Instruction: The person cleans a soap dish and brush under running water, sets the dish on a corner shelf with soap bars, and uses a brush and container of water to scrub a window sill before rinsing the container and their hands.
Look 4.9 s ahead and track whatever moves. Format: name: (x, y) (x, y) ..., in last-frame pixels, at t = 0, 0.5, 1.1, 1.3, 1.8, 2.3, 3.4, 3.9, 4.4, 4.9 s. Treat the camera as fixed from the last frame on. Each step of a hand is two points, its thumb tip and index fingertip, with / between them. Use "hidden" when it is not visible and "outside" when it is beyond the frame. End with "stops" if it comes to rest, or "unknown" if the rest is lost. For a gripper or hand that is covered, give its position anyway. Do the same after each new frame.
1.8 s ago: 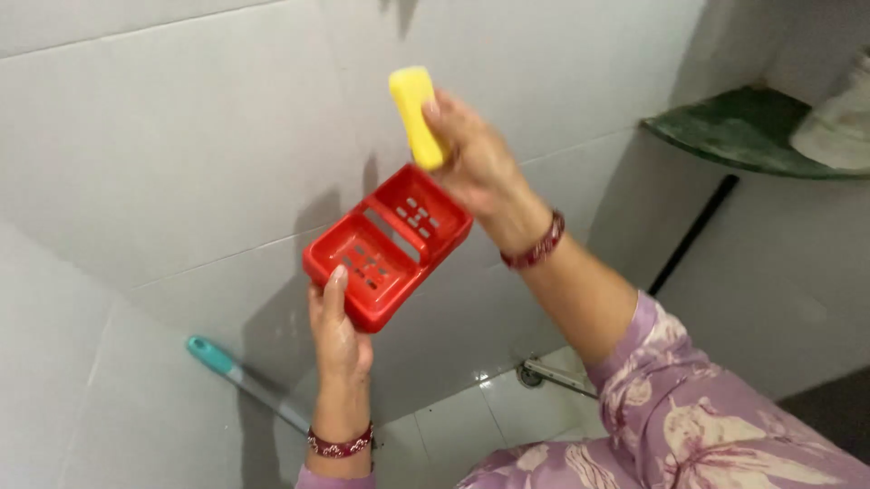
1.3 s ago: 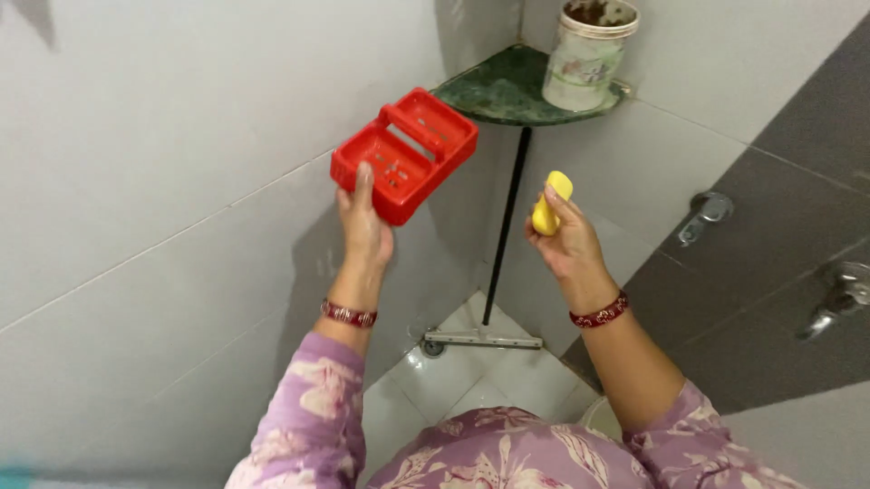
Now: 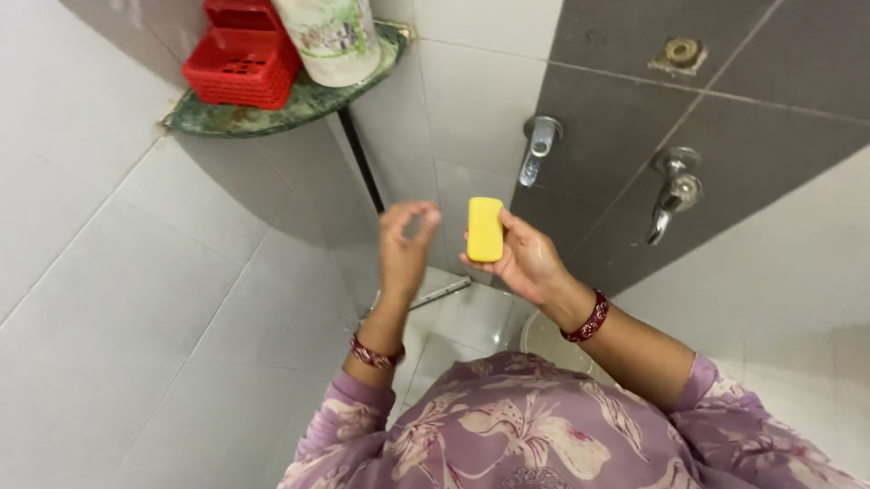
yellow soap bar: (485, 230) (493, 245) (499, 246) (499, 247) (501, 247) (517, 246) (504, 256) (510, 264) (482, 255) (469, 254)
left hand: (431, 215)/(425, 207) (473, 250)/(470, 247) (479, 249)/(475, 247) (480, 250)/(474, 250) (458, 247)/(454, 245) (398, 249)/(393, 241) (404, 254)/(403, 254) (413, 255)/(421, 259) (431, 263)/(435, 237) (437, 270)/(426, 229)
right hand: (506, 208)/(477, 213) (506, 240)/(495, 223) (506, 244)/(497, 224) (507, 247)/(497, 226) (514, 237)/(498, 229) (531, 235)/(516, 225) (491, 265)/(483, 240) (490, 266)/(487, 248) (452, 278)/(459, 256) (442, 274)/(447, 260)

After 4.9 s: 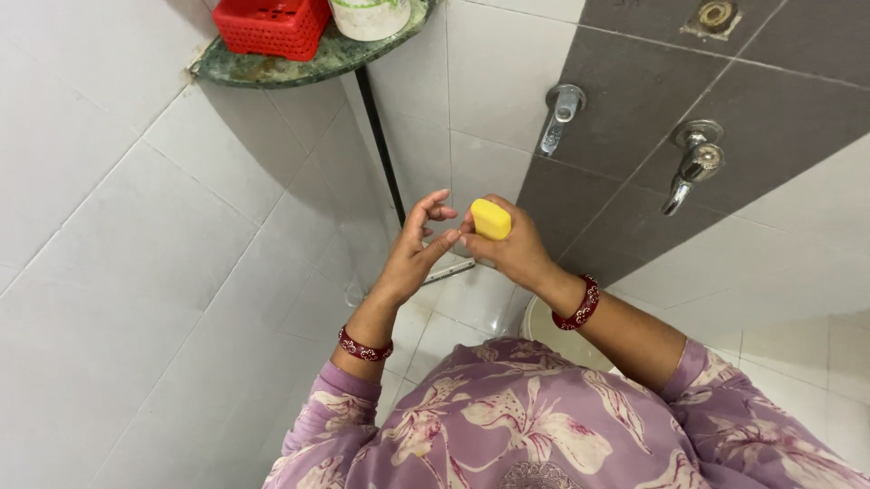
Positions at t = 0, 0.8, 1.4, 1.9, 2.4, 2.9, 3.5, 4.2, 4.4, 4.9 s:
yellow soap bar: (491, 219) (498, 194) (506, 219) (496, 220) (486, 225) (531, 227) (636, 268) (592, 252) (602, 245) (604, 251)
chrome tap knob: (704, 160) (704, 160) (704, 160) (704, 160) (704, 160) (704, 160) (678, 164) (660, 171) stops
left hand: (457, 234)/(447, 194) (355, 252)/(349, 236) (464, 210)/(462, 199) (472, 210)/(471, 202) (466, 210)/(460, 209) (475, 198)/(469, 190) (700, 185)/(689, 166) (696, 173)/(659, 172) (701, 175)/(664, 172) (701, 185)/(664, 170)
right hand: (463, 238)/(467, 224) (494, 220)/(496, 200) (495, 226)/(473, 209) (515, 195)/(473, 204) (501, 204)/(467, 217) (551, 201)/(513, 206) (674, 253)/(626, 243) (600, 227)/(591, 224) (624, 225)/(609, 219) (613, 230)/(602, 225)

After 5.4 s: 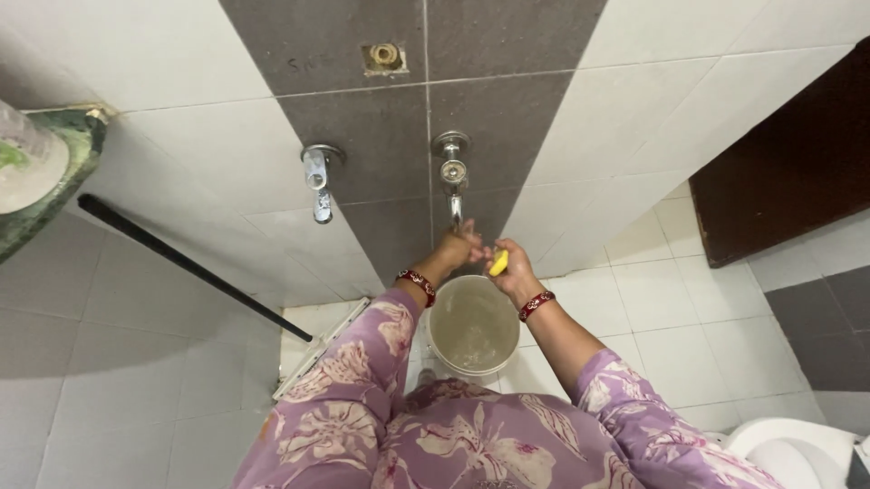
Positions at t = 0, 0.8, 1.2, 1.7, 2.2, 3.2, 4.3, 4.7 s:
yellow soap bar: (499, 262) (445, 236) (452, 253) (428, 260) (334, 306) (208, 360) outside outside
chrome tap knob: (453, 173) (453, 173) (452, 158) (424, 167) stops
left hand: (473, 231)/(478, 234) (432, 190)/(428, 181) (479, 136)/(476, 141) (388, 216)/(383, 200) (308, 284)/(344, 268) (197, 314)/(255, 288) outside outside
right hand: (498, 240)/(495, 243) (468, 215)/(447, 215) (488, 220)/(444, 226) (488, 218)/(420, 227) (398, 229)/(338, 241) (342, 276)/(334, 280) (203, 250)/(199, 254) (223, 235)/(216, 253)

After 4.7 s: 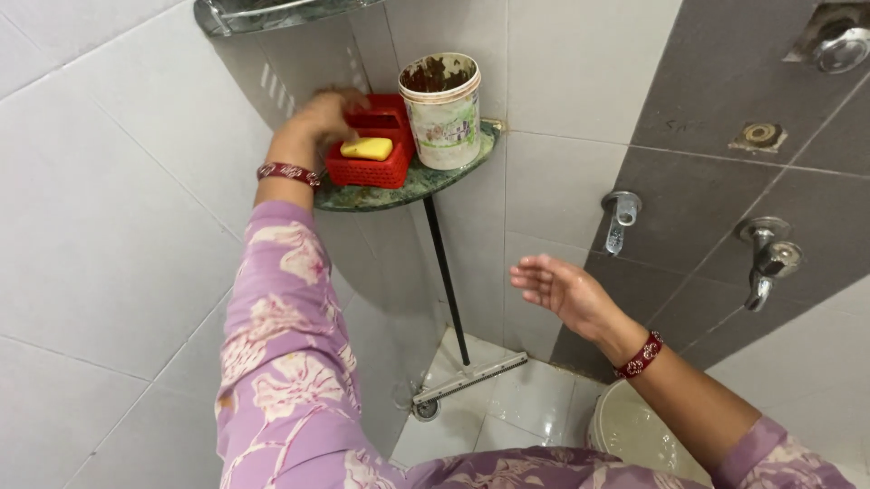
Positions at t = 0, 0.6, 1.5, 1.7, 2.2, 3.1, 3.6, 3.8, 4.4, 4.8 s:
left hand: (360, 140)/(370, 104) (318, 289)/(398, 227) (410, 381)/(398, 377) (406, 379)/(397, 380) (410, 379)/(400, 378) (245, 464)/(295, 376) (280, 477)/(356, 337) (317, 463)/(388, 329) (446, 415)/(477, 309) (458, 423)/(486, 306)
right hand: (547, 251)/(520, 263) (564, 220)/(464, 213) (428, 325)/(355, 347) (429, 325)/(355, 341) (450, 315)/(374, 326) (469, 320)/(413, 313) (469, 348)/(437, 318) (470, 343)/(452, 322) (535, 304)/(537, 301) (545, 333)/(517, 272)

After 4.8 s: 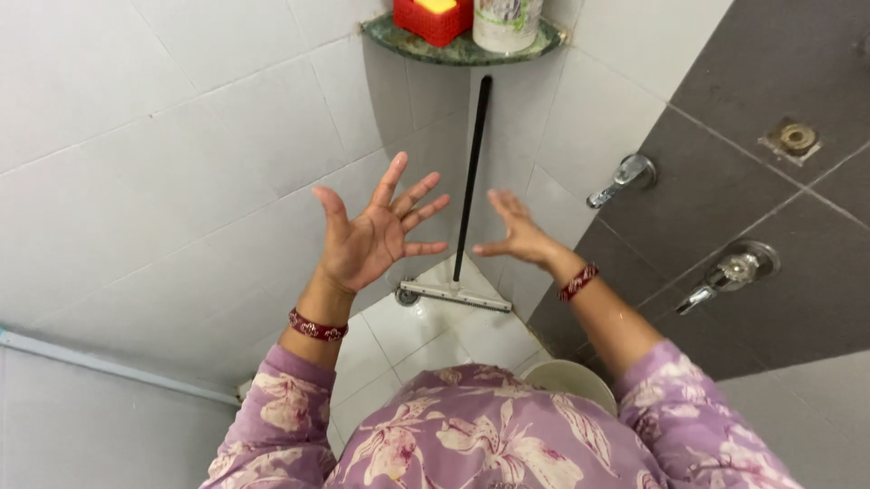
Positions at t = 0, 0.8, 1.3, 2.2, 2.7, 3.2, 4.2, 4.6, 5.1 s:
small pink soap piece: hidden hidden hidden hidden hidden outside (496, 217) (534, 212) (538, 129)
left hand: (313, 191)/(407, 155) (382, 207)/(362, 207) (277, 228)/(229, 189) (23, 366)/(9, 350) (49, 350)/(40, 334) (90, 271)/(89, 249) (478, 216)/(487, 200) (515, 201)/(523, 190) (480, 33)/outside
right hand: (476, 250)/(489, 195) (488, 214)/(507, 219) (351, 234)/(325, 153) unknown

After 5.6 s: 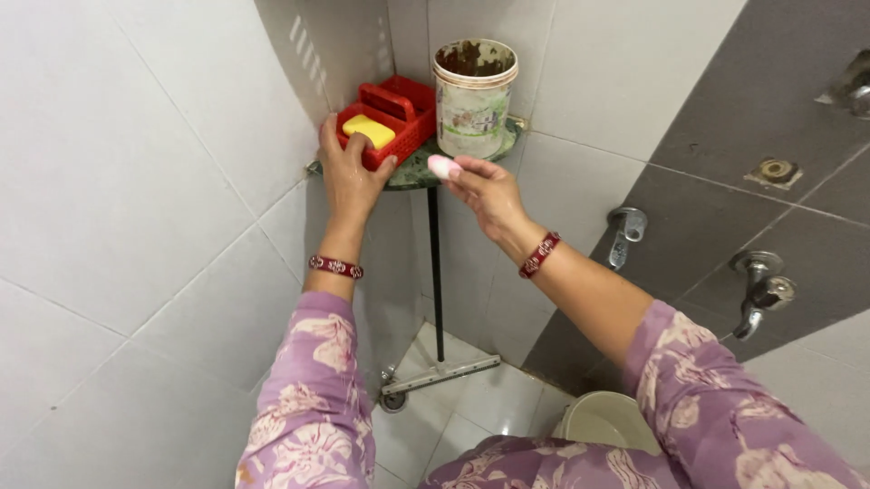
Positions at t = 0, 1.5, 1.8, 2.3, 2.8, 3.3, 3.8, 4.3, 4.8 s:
red plastic soap dish: (386, 120) (370, 121) (400, 113) (390, 103) (398, 105) (396, 125) stops
stained white plastic container: (473, 99) (464, 96) (488, 128) (497, 183) (503, 246) (526, 284) (595, 401) (677, 443) (663, 395)
small pink soap piece: (443, 167) (412, 88) (412, 88) (412, 88) (412, 88) (412, 88) hidden hidden hidden
left hand: (393, 160)/(368, 148) (376, 170)/(355, 147) (396, 160)/(383, 146) (378, 143)/(363, 128) (406, 133)/(370, 114) (418, 211)/(416, 201) (552, 337)/(549, 336) (615, 377)/(615, 377) (648, 390)/(637, 353)
right hand: (459, 170)/(458, 161) (478, 97)/(484, 86) (509, 129)/(515, 122) (525, 182)/(532, 172) (526, 244)/(532, 231) (548, 285)/(551, 274) (592, 380)/(587, 370) (661, 410)/(658, 404) (690, 405)/(691, 400)

